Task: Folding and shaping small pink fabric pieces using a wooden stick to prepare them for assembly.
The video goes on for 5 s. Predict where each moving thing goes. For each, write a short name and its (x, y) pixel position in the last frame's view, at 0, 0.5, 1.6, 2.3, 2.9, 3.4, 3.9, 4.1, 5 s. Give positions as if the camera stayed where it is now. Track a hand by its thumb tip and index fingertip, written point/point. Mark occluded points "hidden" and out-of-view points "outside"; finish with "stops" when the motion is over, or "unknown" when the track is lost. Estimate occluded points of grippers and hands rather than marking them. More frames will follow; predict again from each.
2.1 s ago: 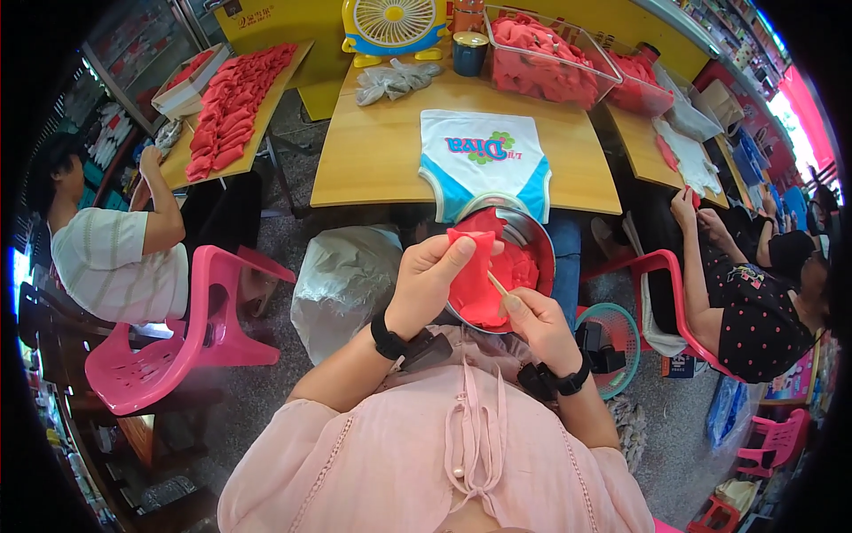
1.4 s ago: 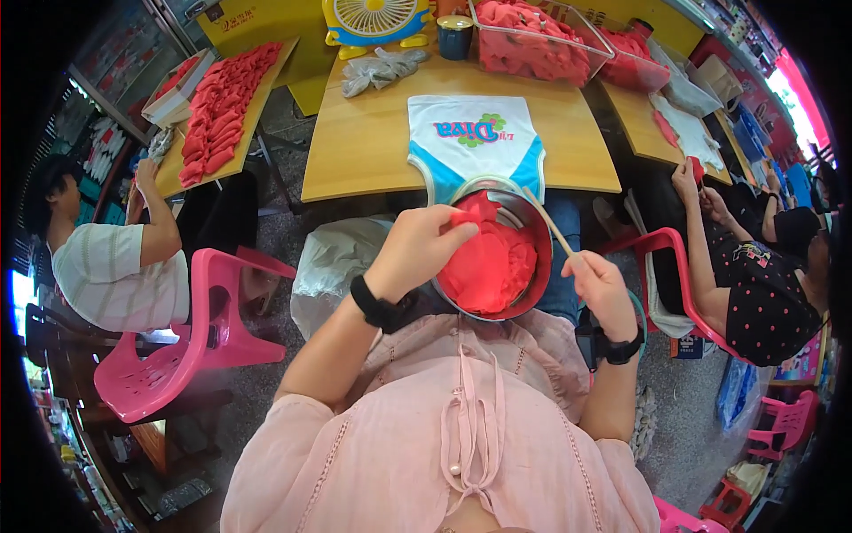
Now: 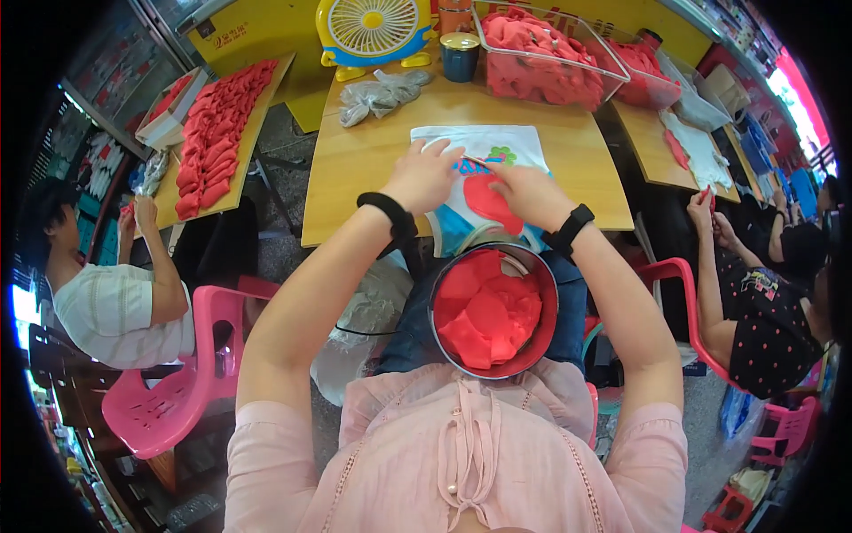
pink fabric piece: (487, 200) (491, 205) (467, 218) (492, 288) (498, 291) (476, 298) (490, 298) stops
left hand: (460, 173)/(459, 154) (468, 193)/(463, 183) (448, 183)/(442, 173) (491, 257)/(483, 262) (492, 260)/(489, 248) (463, 252)/(481, 261) (489, 276)/(488, 267) (485, 272)/(489, 256) (489, 290)/(481, 278)
right hand: (492, 189)/(491, 176) (484, 177)/(479, 175) (479, 205)/(485, 211) (499, 261)/(500, 254) (511, 273)/(516, 270) (497, 283)/(502, 280) (511, 277)/(512, 276) (513, 279)/(513, 278) (514, 295)/(512, 296)

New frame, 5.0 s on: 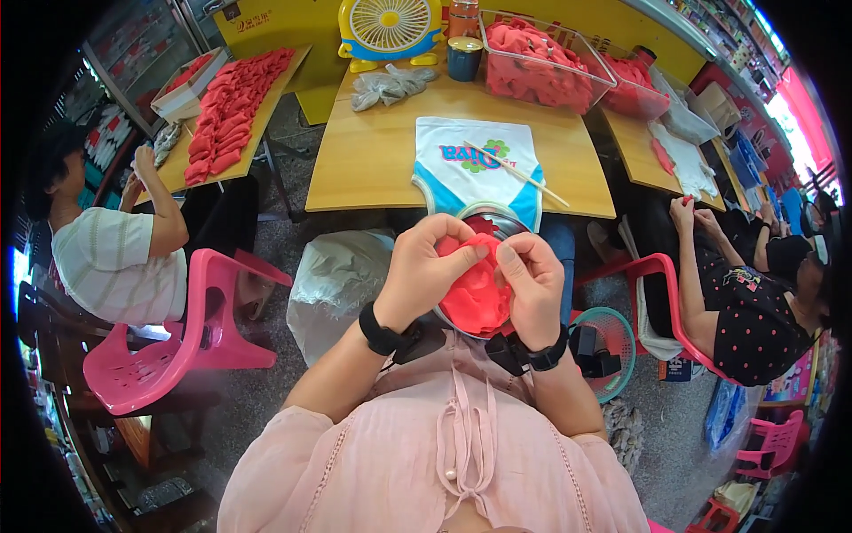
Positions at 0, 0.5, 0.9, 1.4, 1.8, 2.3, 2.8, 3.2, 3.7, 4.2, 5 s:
wooden stick: (516, 173) (516, 173) (516, 173) (516, 173) (516, 173) (516, 173) (510, 165) (463, 189) (470, 223) (466, 267) (478, 273)
pink fabric piece: (477, 260) (490, 261) (492, 259) (477, 248) (490, 254) (497, 260) (456, 240) (466, 255) (435, 236) (424, 230) (446, 258)
left hand: (478, 250)/(471, 238) (472, 240)/(478, 242) (479, 250)/(483, 252) (464, 242)/(457, 226) (474, 247)/(480, 236) (482, 256)/(484, 257) (447, 227)/(445, 213) (446, 231)/(458, 221) (424, 220)/(442, 220) (406, 210)/(432, 220) (451, 248)/(454, 280)
right hand: (500, 253)/(499, 255) (515, 241)/(507, 246) (516, 237)/(511, 233) (473, 274)/(481, 266) (501, 253)/(502, 252) (512, 241)/(507, 243) (536, 181)/(539, 178) (483, 234)/(474, 237) (485, 262)/(484, 252) (494, 286)/(488, 284) (490, 287)/(488, 279)

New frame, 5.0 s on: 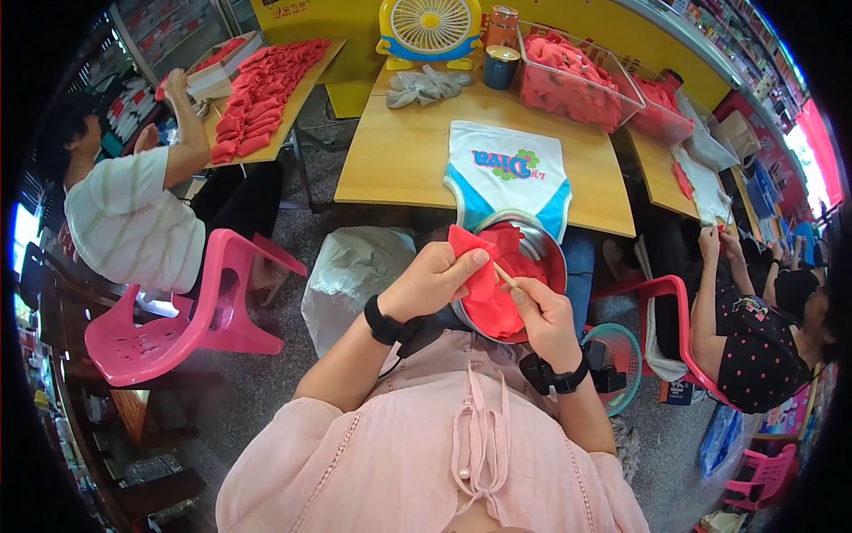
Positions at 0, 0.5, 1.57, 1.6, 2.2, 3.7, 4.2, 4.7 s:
wooden stick: (506, 277) (507, 280) (497, 281) (496, 281) (497, 280) (489, 286) (502, 291) (500, 290)
pink fabric piece: (475, 260) (474, 263) (469, 257) (469, 257) (464, 249) (459, 269) (480, 280) (484, 281)
left hand: (482, 251)/(480, 282) (489, 267)/(490, 287) (452, 227)/(456, 232) (454, 229)/(458, 234) (447, 232)/(452, 226) (441, 239)/(453, 231) (467, 252)/(482, 247) (473, 257)/(486, 255)
right hand: (514, 292)/(511, 285) (516, 296)/(513, 288) (502, 297)/(498, 289) (504, 296)/(500, 287) (507, 298)/(504, 287) (502, 305)/(490, 300) stops

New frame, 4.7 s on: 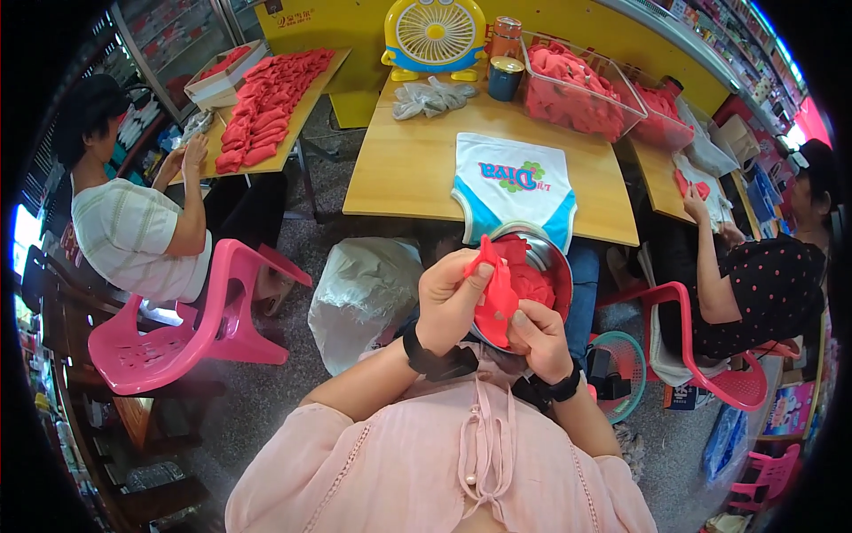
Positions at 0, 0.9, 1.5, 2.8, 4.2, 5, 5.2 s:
wooden stick: (511, 299) (509, 296) (516, 279) (505, 297) (492, 311) (501, 288) (510, 294)
pink fabric piece: (495, 290) (484, 286) (487, 248) (471, 273) (470, 274) (471, 260) (475, 267)
left hand: (484, 267)/(497, 264) (469, 254)/(475, 250) (479, 253)/(485, 244) (491, 270)/(494, 265) (481, 263)/(482, 265) stops
right hand: (517, 314)/(502, 314) (522, 314)/(509, 318) (532, 304)/(520, 306) (516, 310)/(508, 306) (505, 321)/(493, 323) (513, 305)/(499, 308) (524, 309)/(513, 310)

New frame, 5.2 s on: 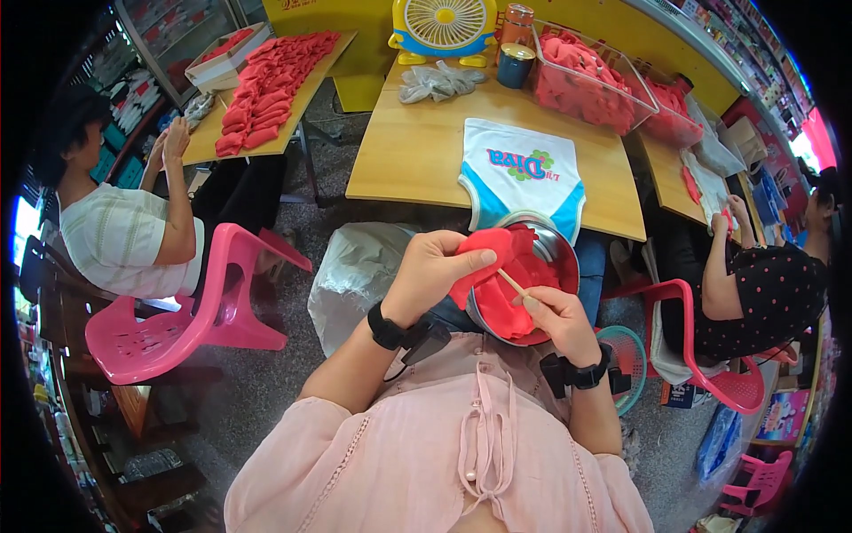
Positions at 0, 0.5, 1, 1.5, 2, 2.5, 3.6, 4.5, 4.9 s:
wooden stick: (515, 285) (513, 278) (510, 268) (510, 286) (518, 273) (520, 281) (522, 292) (535, 274) (549, 275)
pink fabric piece: (481, 257) (483, 251) (479, 254) (482, 265) (492, 237) (492, 256) (494, 280) (504, 267) (505, 269)
left hand: (487, 251)/(487, 252) (489, 251)/(492, 253) (471, 232)/(482, 236) (475, 238)/(483, 236) (476, 233)/(484, 223) (494, 240)/(500, 232) (506, 269)/(494, 271) (513, 259)/(509, 257) (510, 258)/(501, 257)
right hand: (529, 301)/(517, 301) (525, 295)/(508, 300) (526, 293)/(509, 299) (524, 296)/(508, 303) (532, 289)/(519, 293) (532, 294)/(521, 292) (539, 303)/(521, 314) (550, 290)/(548, 275) (573, 294)/(563, 290)

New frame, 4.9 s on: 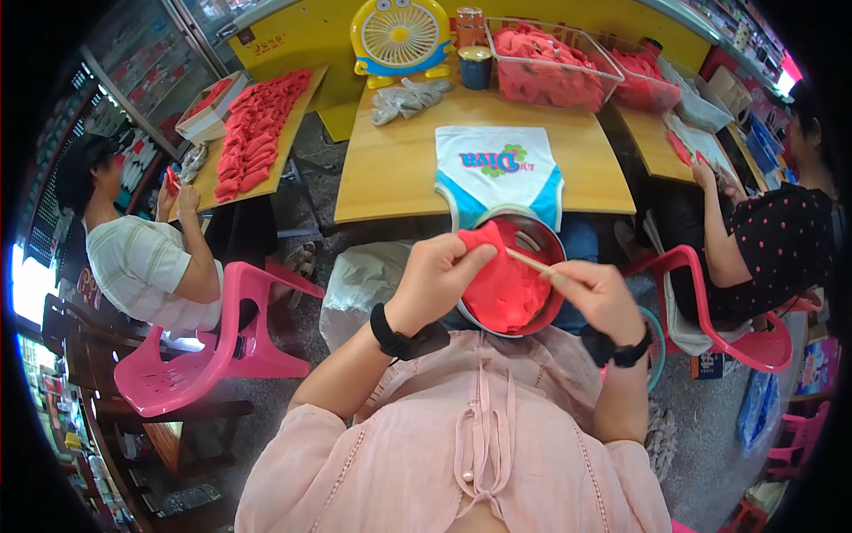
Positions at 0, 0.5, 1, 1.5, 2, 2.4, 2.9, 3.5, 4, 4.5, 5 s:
wooden stick: (535, 264) (565, 229) (532, 225) (534, 197) (509, 159) (523, 166) stops
pink fabric piece: (486, 264) (499, 234) hidden hidden hidden hidden hidden hidden hidden hidden hidden
pink fabric piece: hidden hidden hidden (514, 261) (499, 237) (511, 205) (499, 182) (483, 184) (492, 200) (494, 230) (493, 251)
left hand: (488, 253)/(481, 254) (509, 271)/(509, 256) (515, 252)/(507, 248) (499, 249)/(494, 241) (489, 216)/(479, 226) (484, 172)/(481, 162) (472, 160)/(451, 150) (478, 168)/(484, 171) (478, 198)/(473, 184) (493, 232)/(492, 223) (481, 231)/(489, 230)
right hand: (559, 278)/(550, 277) (595, 259)/(587, 259) (543, 262)/(547, 251) (542, 227)/(539, 230) (528, 171)/(528, 171) (517, 196)/(522, 195) (510, 174)/(511, 179) (501, 168)/(499, 185) (506, 188)/(507, 199) (512, 227)/(507, 237) (504, 232)/(504, 231)

